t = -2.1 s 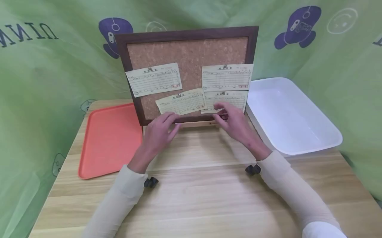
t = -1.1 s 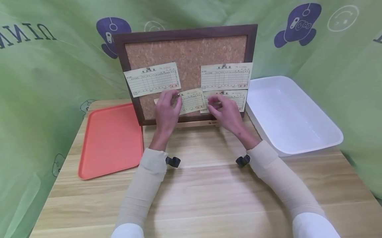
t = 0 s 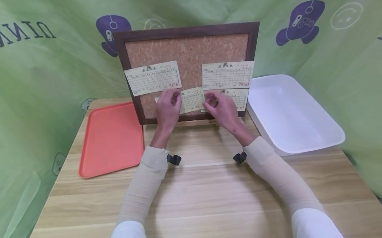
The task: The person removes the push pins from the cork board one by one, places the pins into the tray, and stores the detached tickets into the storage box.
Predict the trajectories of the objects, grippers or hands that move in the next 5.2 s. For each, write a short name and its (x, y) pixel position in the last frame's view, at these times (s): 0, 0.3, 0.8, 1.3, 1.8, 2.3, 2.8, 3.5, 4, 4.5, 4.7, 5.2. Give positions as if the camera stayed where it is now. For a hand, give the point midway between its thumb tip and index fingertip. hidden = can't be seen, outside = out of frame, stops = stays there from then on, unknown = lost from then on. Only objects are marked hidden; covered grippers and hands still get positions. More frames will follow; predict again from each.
pale yellow paper ticket: (182, 101) (182, 102) (182, 102) (182, 103) (182, 103) (182, 103) (182, 104) (191, 105) (207, 109) (234, 108) (247, 107) (275, 106)
left hand: (178, 93) (178, 94) (178, 94) (178, 95) (178, 96) (178, 95) (178, 98) (174, 105) (159, 115) (140, 124) (133, 127) (125, 131)
right hand: (204, 99) (204, 100) (203, 102) (205, 102) (205, 102) (204, 103) (205, 104) (216, 104) (236, 106) (265, 107) (278, 107) (308, 106)

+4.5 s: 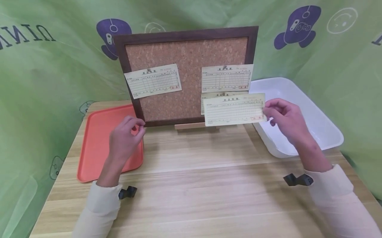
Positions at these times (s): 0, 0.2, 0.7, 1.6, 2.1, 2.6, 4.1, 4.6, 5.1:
pale yellow paper ticket: (235, 110) (247, 109) (273, 107) (300, 118) (296, 129) (295, 134) (292, 144) stops
left hand: (140, 126) (132, 129) (124, 134) (124, 145) (126, 147) (127, 150) (128, 148) (134, 139) (140, 128)
right hand: (265, 109) (277, 109) (307, 108) (328, 113) (320, 122) (317, 127) (317, 127) (291, 121) (253, 117)

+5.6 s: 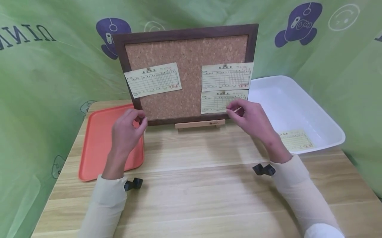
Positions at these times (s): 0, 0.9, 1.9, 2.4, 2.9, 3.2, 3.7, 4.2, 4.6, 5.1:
left hand: (144, 117) (151, 92) (148, 72) (146, 69) stops
right hand: (230, 110) (197, 91) (179, 65) (176, 65) (175, 65) (176, 62) stops

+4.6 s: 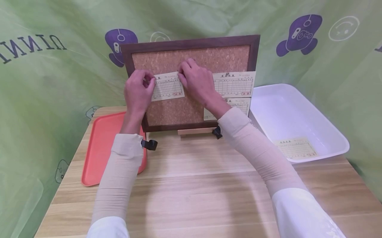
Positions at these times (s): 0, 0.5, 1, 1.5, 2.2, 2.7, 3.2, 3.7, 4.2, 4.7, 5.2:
pale yellow paper ticket: (157, 87) (157, 87) (157, 88) (157, 87) (158, 87) (162, 89) (169, 94) (183, 99) (201, 106) (218, 112) (241, 113)
left hand: (151, 76) (151, 77) (151, 76) (151, 77) (150, 81) (148, 84) (146, 89) (135, 102) (126, 113) (121, 124) (118, 135)
right hand: (180, 71) (181, 70) (181, 71) (177, 73) (176, 72) (182, 74) (190, 79) (207, 85) (225, 92) (241, 98) (267, 99)

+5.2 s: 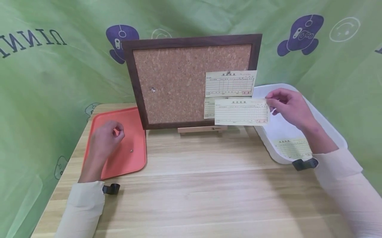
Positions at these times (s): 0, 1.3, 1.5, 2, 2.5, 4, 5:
pale yellow paper ticket: (241, 112) (285, 126) (288, 128) (291, 133) (290, 136) (281, 137) (281, 137)
left hand: (118, 132) (123, 141) (123, 142) (122, 143) (123, 144) (129, 137) (167, 116)
right hand: (268, 99) (307, 112) (310, 114) (311, 118) (309, 122) (306, 117) (274, 93)

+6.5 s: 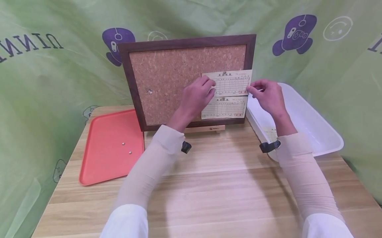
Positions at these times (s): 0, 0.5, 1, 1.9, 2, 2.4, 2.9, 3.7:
pale yellow paper ticket: (226, 83) (227, 83) (227, 82) (227, 82) (227, 82) (228, 83) (230, 84) (259, 92)
left hand: (214, 86) (225, 70) (224, 68) (226, 70) (226, 70) (223, 74) (216, 80) (156, 97)
right hand: (250, 86) (250, 85) (251, 85) (250, 86) (251, 86) (251, 85) (252, 87) (286, 97)

